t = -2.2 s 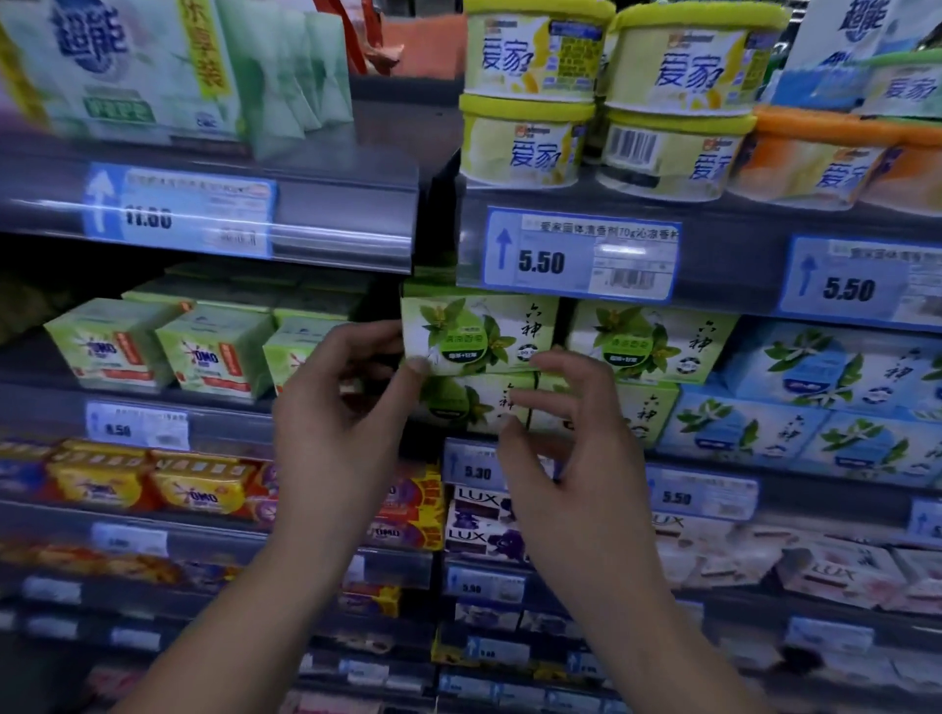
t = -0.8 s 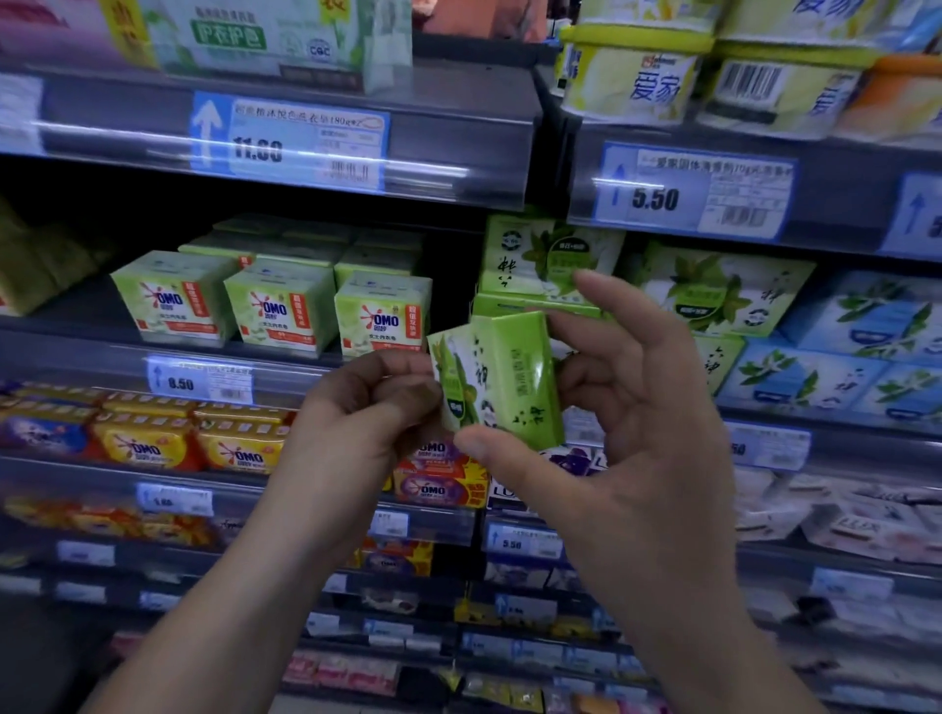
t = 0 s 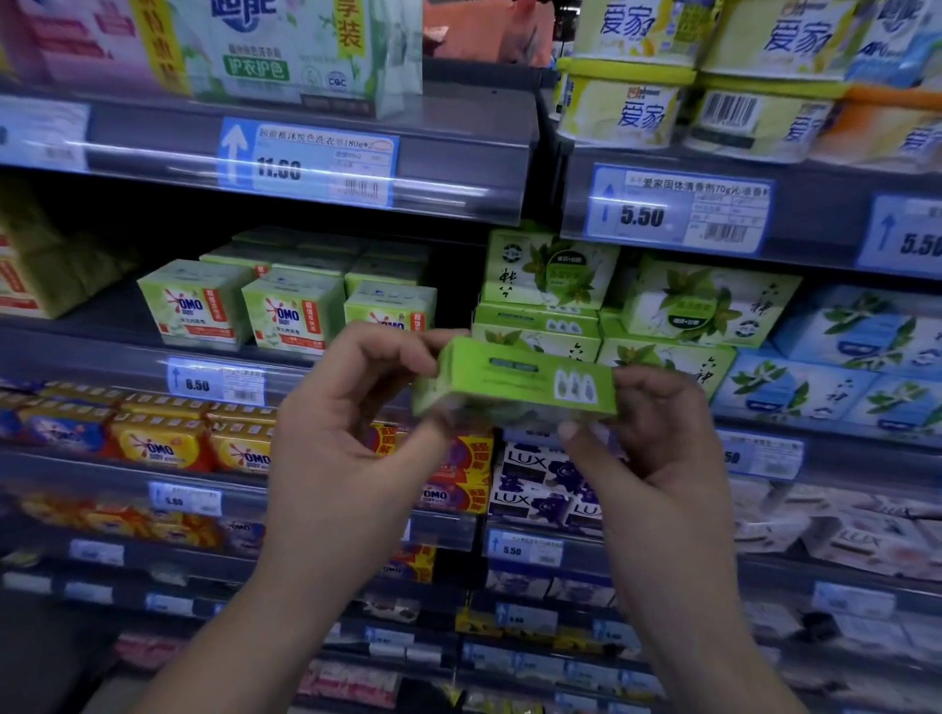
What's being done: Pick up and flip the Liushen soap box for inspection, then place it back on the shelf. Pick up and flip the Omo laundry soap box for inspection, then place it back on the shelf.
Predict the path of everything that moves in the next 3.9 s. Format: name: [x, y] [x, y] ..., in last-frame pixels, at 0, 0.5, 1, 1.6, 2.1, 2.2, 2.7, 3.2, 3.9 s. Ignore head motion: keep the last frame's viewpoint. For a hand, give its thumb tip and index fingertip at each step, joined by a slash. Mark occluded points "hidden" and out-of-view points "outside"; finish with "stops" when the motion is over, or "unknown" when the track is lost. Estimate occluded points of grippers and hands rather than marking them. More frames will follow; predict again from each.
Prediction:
green Liushen soap box: [515, 383] [537, 326] [548, 286] stops
light green OMO soap box: [390, 309] [390, 309] [390, 309] [390, 309] [382, 314] [380, 303] [260, 311] [294, 326] [343, 367]
left hand: [462, 417]/[441, 380] [465, 333]/[454, 290] [469, 317]/[473, 266] [365, 358]/[358, 324] [371, 361]/[349, 312] [365, 355]/[344, 315] [270, 305]/[269, 279] [296, 380]/[306, 273] [301, 326]/[345, 353]
right hand: [561, 421]/[602, 384] [591, 349]/[629, 289] [583, 353]/[605, 304] [507, 376]/[507, 354] [403, 387]/[438, 305] [402, 374]/[441, 297] [315, 335]/[343, 316] [333, 297]/[357, 304] [378, 331]/[366, 361]

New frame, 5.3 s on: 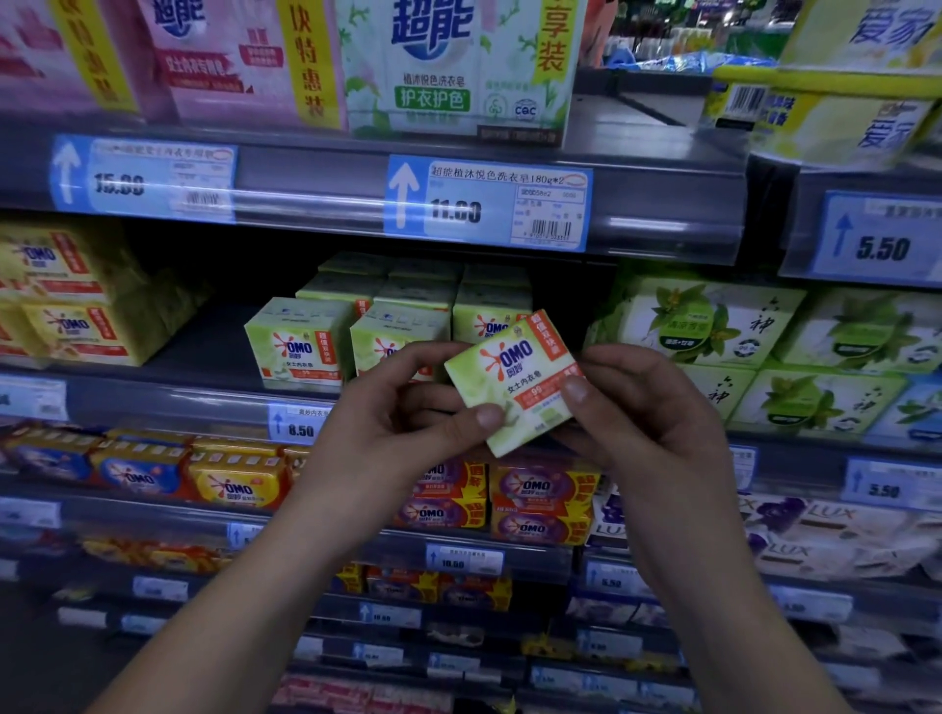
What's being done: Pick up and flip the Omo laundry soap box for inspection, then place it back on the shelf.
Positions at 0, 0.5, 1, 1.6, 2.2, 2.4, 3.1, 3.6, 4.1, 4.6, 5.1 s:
light green OMO soap box: [518, 381] [509, 388] [516, 379] [520, 359] stops
light green OMO soap box: [399, 334] [399, 334] [399, 334] [399, 334] [399, 334] [399, 334] [350, 402] [358, 426] [370, 451] [408, 461] [439, 425]
left hand: [494, 416]/[473, 349] [486, 429]/[474, 352] [493, 418]/[469, 344] [494, 391]/[488, 323] [435, 409]/[441, 364] [375, 420]/[351, 351] [303, 385]/[306, 355] [315, 397]/[323, 358] [332, 378]/[373, 417] [374, 450]/[405, 408] [407, 498]/[401, 375]
right hand: [582, 396]/[581, 362] [566, 392]/[561, 369] [558, 394]/[563, 381] [528, 417]/[551, 343] [536, 418]/[555, 355] [426, 422]/[449, 348] [364, 413]/[400, 373] [338, 502]/[416, 391] [445, 388]/[396, 407] [474, 401]/[427, 459] [479, 421]/[475, 381]

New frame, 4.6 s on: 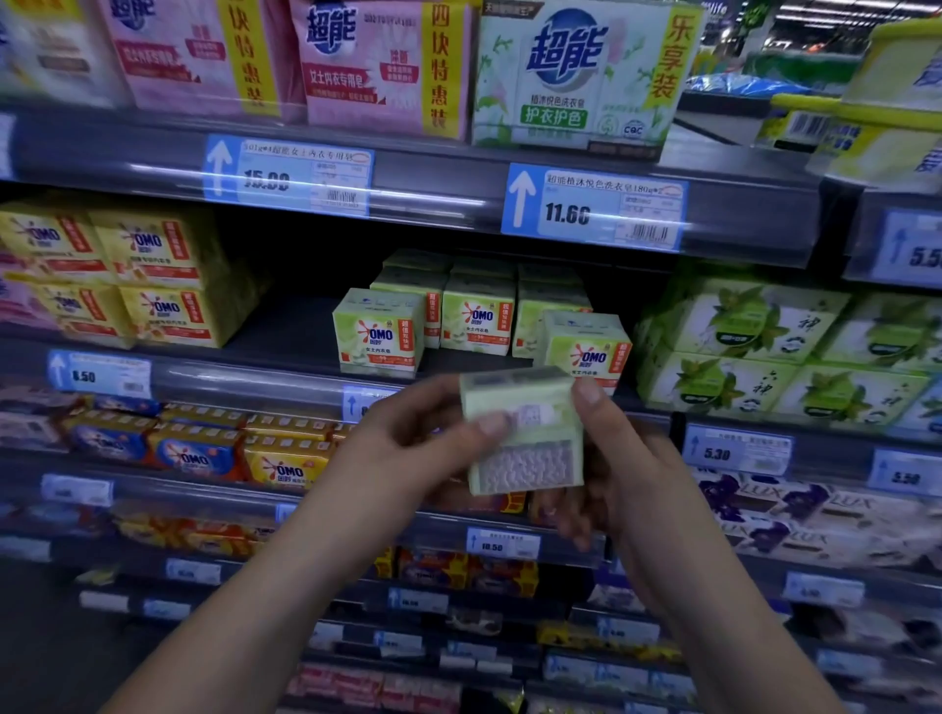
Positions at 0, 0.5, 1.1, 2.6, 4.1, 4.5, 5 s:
light green OMO soap box: [521, 430] [539, 401] [521, 407] [475, 334] stops
light green OMO soap box: [378, 333] [378, 333] [378, 333] [378, 333] [214, 399] [176, 403] [164, 420]
left hand: [497, 418]/[507, 386] [510, 465]/[503, 357] [502, 454]/[485, 370] [416, 365]/[427, 329] [188, 446]/[190, 348] [145, 448]/[163, 337] [150, 462]/[160, 343]
right hand: [591, 377]/[524, 432] [578, 398]/[559, 366] [538, 436]/[563, 354] [495, 387]/[513, 323] [213, 414]/[269, 340] [161, 453]/[218, 334] [244, 373]/[185, 409]

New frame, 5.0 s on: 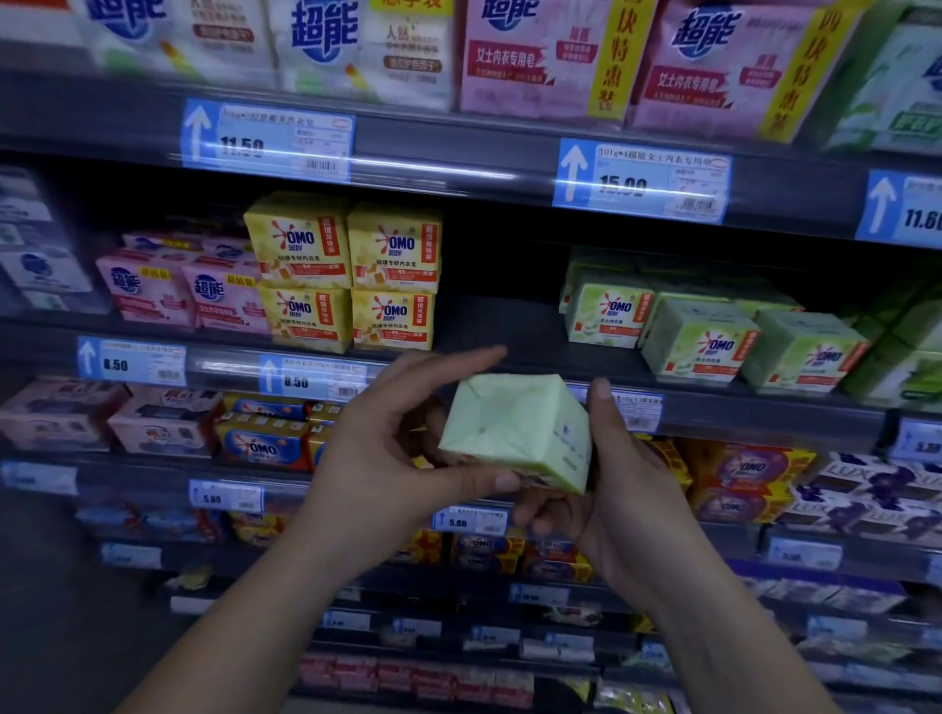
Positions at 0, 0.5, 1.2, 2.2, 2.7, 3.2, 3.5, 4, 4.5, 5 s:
light green OMO soap box: [518, 430] [491, 381] [535, 377] [616, 328] stops
yellow OMO soap box: [395, 247] [395, 247] [395, 247] [395, 247] [395, 247] [397, 245] [404, 262] [440, 358] [486, 403] [486, 403]
left hand: [517, 472]/[498, 352] [452, 395]/[488, 363] [490, 373]/[470, 359] [579, 346]/[572, 318] [401, 326]/[408, 300] [363, 310]/[337, 244] [372, 308]/[345, 249] [414, 362]/[392, 375] [466, 426]/[461, 352] [444, 375]/[469, 372]
right hand: [589, 381]/[505, 417] [549, 446]/[541, 367] [580, 406]/[569, 388] [644, 380]/[659, 322] [577, 342]/[566, 305] [415, 267]/[428, 229] [432, 281]/[455, 244] [486, 373]/[488, 366] [502, 432]/[525, 357] [507, 453]/[519, 357]

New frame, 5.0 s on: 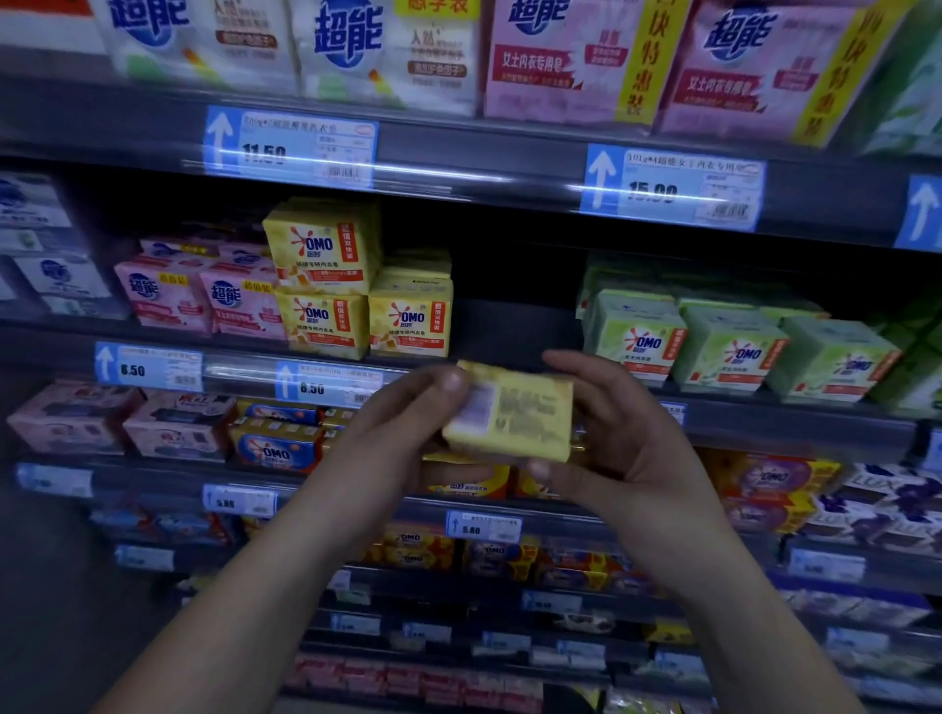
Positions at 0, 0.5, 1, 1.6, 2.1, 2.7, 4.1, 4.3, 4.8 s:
yellow OMO soap box: [509, 414] [506, 405] [496, 400] [452, 366] [426, 257] [420, 257] [410, 251] stops
yellow OMO soap box: [321, 246] [321, 246] [321, 246] [321, 246] [321, 246] [319, 247] [154, 342] [154, 342] [137, 370]
left hand: [467, 385]/[491, 381] [514, 442]/[473, 361] [472, 458]/[466, 360] [426, 372]/[417, 311] [331, 334]/[341, 321] [291, 268]/[267, 234] [143, 371]/[165, 297] [163, 382]/[157, 282] [106, 371]/[169, 348]
right hand: [531, 465]/[542, 367] [549, 434]/[531, 357] [526, 444]/[545, 351] [484, 383]/[493, 328] [446, 269]/[471, 239] [432, 284]/[450, 254] [185, 311]/[227, 316] [195, 310]/[203, 321] [175, 359]/[227, 344]

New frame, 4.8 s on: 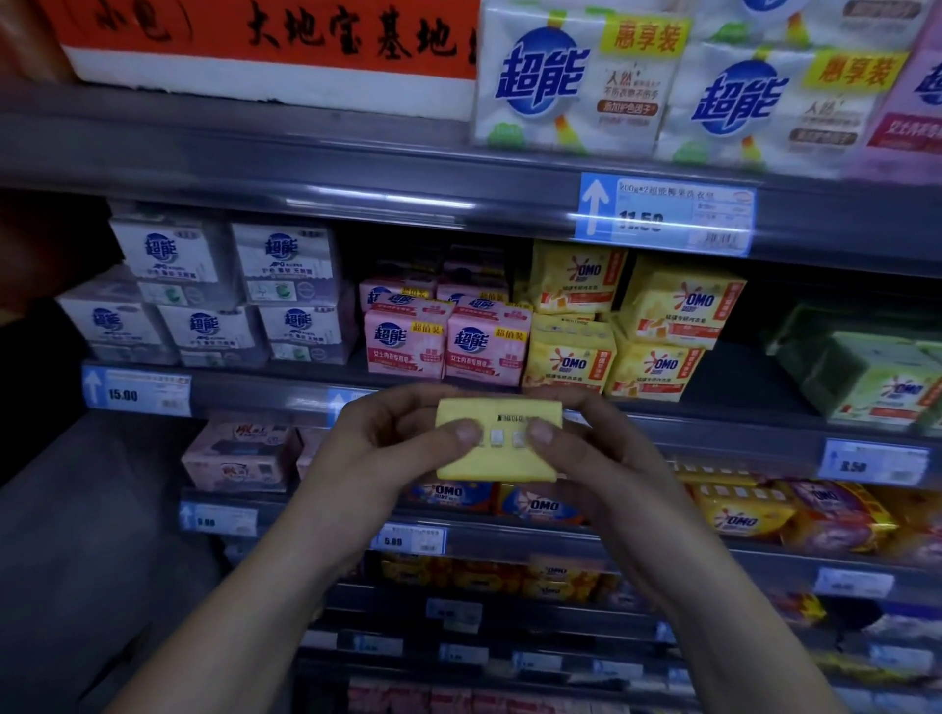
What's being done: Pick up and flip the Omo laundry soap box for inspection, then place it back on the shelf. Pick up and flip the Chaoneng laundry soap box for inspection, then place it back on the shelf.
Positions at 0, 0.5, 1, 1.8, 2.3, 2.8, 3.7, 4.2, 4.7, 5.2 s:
yellow OMO soap box: [497, 439] [505, 423] [496, 434] [591, 312] [600, 293] [597, 298] [588, 299] stops
pink Chaoneng soap box: [487, 343] [487, 343] [487, 343] hidden hidden hidden [481, 347] [464, 402] [477, 400] [426, 408]
left hand: [464, 439]/[473, 406] [487, 456]/[489, 402] [501, 491]/[478, 384] [551, 330]/[538, 286] [568, 318]/[539, 290] [559, 341]/[545, 297] [495, 385]/[472, 315] [400, 352]/[441, 351] [462, 466]/[445, 346] [465, 456]/[408, 314]
right hand: [541, 428]/[523, 401] [534, 458]/[536, 380] [543, 480]/[543, 377] [606, 363]/[618, 305] [612, 390]/[633, 312] [630, 381]/[636, 327] [508, 408]/[530, 375] [507, 366]/[512, 388] [455, 428]/[510, 373] [445, 470]/[450, 388]

